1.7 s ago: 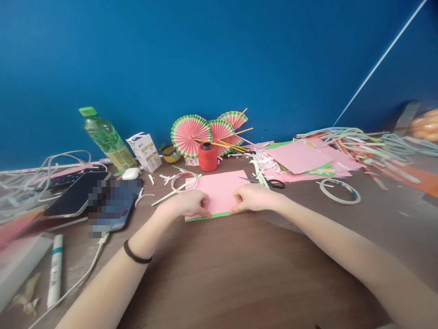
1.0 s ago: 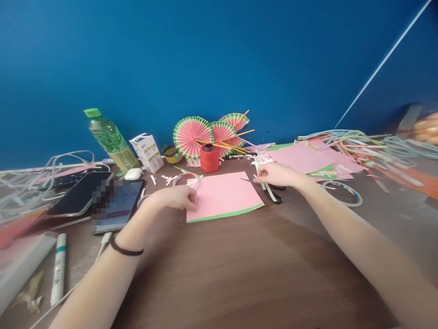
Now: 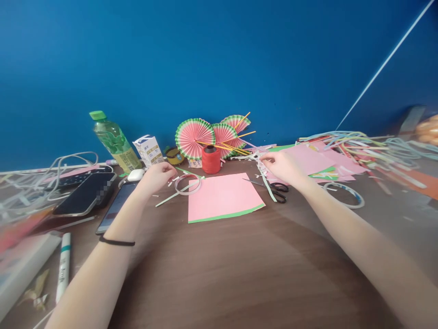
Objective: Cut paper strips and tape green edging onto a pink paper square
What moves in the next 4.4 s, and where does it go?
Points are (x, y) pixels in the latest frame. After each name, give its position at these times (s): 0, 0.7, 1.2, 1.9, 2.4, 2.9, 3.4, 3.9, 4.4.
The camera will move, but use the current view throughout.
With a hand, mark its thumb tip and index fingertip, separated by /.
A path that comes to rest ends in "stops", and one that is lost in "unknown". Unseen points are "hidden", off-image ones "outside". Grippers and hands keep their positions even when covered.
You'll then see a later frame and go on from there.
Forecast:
black-handled scissors: (268, 187) (268, 187) (268, 187) (267, 189) (265, 172) (264, 148) (251, 157) (237, 166) (235, 167)
pale green paper strip: (254, 159) (230, 166) (214, 177) (209, 169) (209, 169) (206, 169) (202, 167) (187, 174) (204, 179)
pale green paper strip: (268, 188) (268, 188) (268, 188) (268, 188) (264, 175) (260, 163) (252, 183) (250, 191) (249, 191)
left hand: (175, 173)/(175, 177) (209, 180)/(212, 185) (219, 181)/(215, 184) (210, 184)/(212, 181) (208, 185)/(212, 177) (206, 184)/(210, 174) (202, 181)/(206, 171) (192, 178)/(195, 167) (201, 189)/(211, 181)
right hand: (265, 162)/(260, 162) (251, 181)/(227, 169) (243, 200)/(215, 197) (280, 193)/(269, 184) (272, 176)/(263, 175) (271, 159)/(263, 151) (254, 168)/(255, 167) (256, 181)/(239, 161) (251, 171)/(237, 165)

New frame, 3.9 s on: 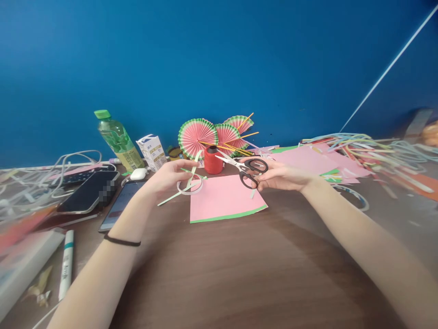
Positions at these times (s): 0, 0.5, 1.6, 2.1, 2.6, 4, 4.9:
black-handled scissors: (242, 166) (239, 167) (242, 168) (243, 166) (232, 172) (237, 168) (230, 183)
pale green paper strip: (192, 173) (209, 178) (223, 191) stops
pale green paper strip: (170, 197) hidden (168, 199) (182, 165) (193, 174) (211, 170) (208, 161)
pale green paper strip: (254, 191) (253, 192) hidden (253, 193) hidden hidden (260, 177)
left hand: (195, 177)/(199, 166) (205, 189)/(214, 181) (171, 198)/(173, 200) (172, 163)/(172, 160) (192, 164)/(199, 162) (206, 174)/(206, 177) (205, 165)/(203, 168)
right hand: (260, 181)/(243, 161) (256, 172)/(241, 165) (241, 178)/(242, 167) (245, 172)/(243, 165) (243, 186)/(228, 173) (239, 171)/(233, 169) (225, 197)/(224, 185)

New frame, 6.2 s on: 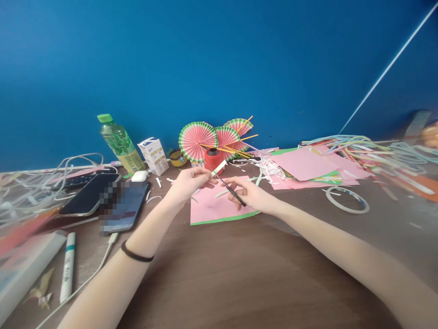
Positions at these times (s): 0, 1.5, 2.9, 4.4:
black-handled scissors: (229, 187) (237, 181) (260, 173) (269, 173)
pale green paper strip: (222, 194) (222, 194) (227, 191) (233, 225)
pale green paper strip: (214, 173) (193, 166) hidden hidden
left hand: (212, 174)/(213, 177) (191, 169)/(194, 170) (218, 196)/(220, 192) (207, 230)/(214, 207)
right hand: (225, 198)/(222, 186) (231, 188)/(230, 181) (262, 179)/(251, 180) (233, 189)/(229, 189)

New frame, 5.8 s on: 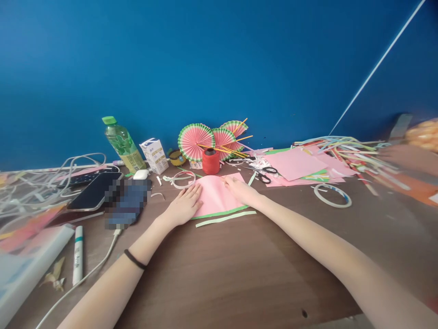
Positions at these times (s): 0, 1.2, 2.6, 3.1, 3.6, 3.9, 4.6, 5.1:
left hand: (201, 200)/(202, 188) (205, 200)/(207, 188) (218, 207)/(218, 211) (218, 207)/(218, 211) (219, 208)/(219, 212) (219, 209)/(219, 212) (219, 209)/(223, 210) (215, 210)/(233, 211)
right hand: (226, 186)/(222, 182) (236, 174)/(233, 174) (235, 209)/(235, 208) (235, 210)/(235, 208) (236, 208)/(235, 208) (236, 208)/(235, 208) (235, 209)/(237, 207) (241, 211)/(248, 202)

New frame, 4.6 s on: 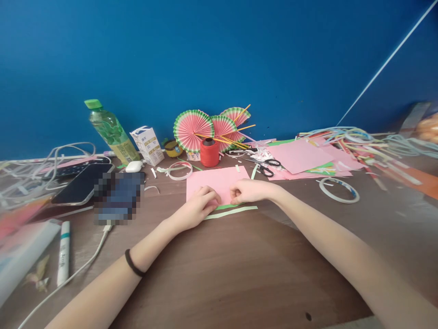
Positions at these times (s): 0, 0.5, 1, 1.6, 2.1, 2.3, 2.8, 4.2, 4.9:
left hand: (216, 205)/(221, 207) (212, 207)/(232, 208) (216, 209)/(232, 206) (211, 200)/(214, 184) (216, 211)/(218, 200) (215, 208)/(215, 205) (214, 209)/(221, 200) (210, 201)/(214, 194) (212, 201)/(217, 196)
right hand: (234, 205)/(237, 203) (241, 207)/(248, 198) (234, 207)/(246, 196) (230, 186)/(233, 187) (245, 209)/(234, 197) (242, 201)/(242, 199) (238, 192)/(242, 192) (239, 194)/(241, 192) (239, 170)/(236, 164)

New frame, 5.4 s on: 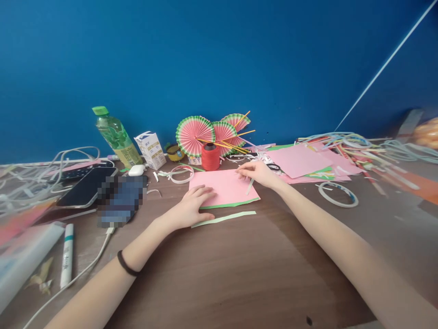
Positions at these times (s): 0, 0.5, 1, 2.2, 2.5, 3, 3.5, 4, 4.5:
pale green paper strip: (225, 218) (227, 217) (207, 217) (228, 214) stops
short pale green paper piece: (240, 175) (234, 200) (244, 213) (242, 207) (241, 206) (242, 206) hidden hidden hidden
left hand: (213, 216)/(217, 193) (213, 220)/(215, 193) (197, 222)/(204, 191) (220, 214)/(222, 192) stops
right hand: (239, 172)/(234, 173) (239, 199)/(233, 197) (250, 212)/(254, 211) (243, 215)/(248, 209) (243, 215)/(247, 209) (243, 214)/(247, 208) (242, 215)/(247, 209) (245, 214)/(247, 214) (244, 215)/(247, 214)

